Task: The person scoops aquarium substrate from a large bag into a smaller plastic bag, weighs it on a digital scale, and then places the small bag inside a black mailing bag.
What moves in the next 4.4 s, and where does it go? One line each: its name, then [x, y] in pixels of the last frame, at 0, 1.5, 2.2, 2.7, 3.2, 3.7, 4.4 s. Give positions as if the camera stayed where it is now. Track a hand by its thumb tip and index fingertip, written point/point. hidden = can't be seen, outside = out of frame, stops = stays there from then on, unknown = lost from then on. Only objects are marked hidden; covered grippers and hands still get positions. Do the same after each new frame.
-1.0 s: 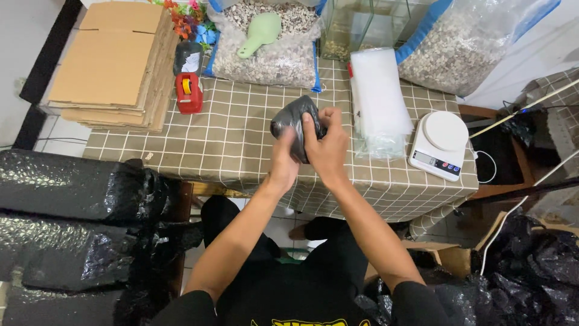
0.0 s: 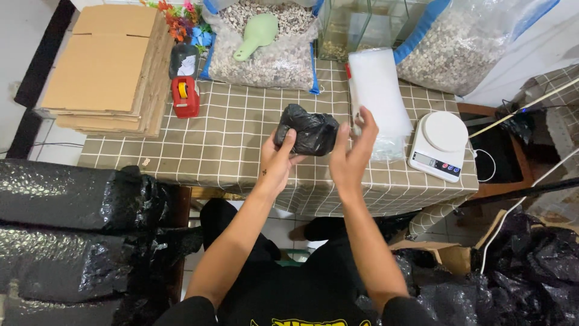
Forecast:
black plastic-wrapped package: [308, 130] [305, 137] [311, 122] [301, 111] [305, 108] [298, 108] [298, 109]
left hand: [293, 129]/[292, 128] [295, 124]/[297, 130] [307, 111]/[307, 117] [289, 93]/[287, 91] [291, 97]/[301, 99] [299, 97]/[299, 100] [295, 94]/[299, 100]
right hand: [340, 127]/[354, 109] [323, 124]/[316, 138] [335, 93]/[332, 116] [323, 89]/[321, 102] [318, 90]/[316, 87] [303, 101]/[300, 97] [303, 99]/[299, 96]

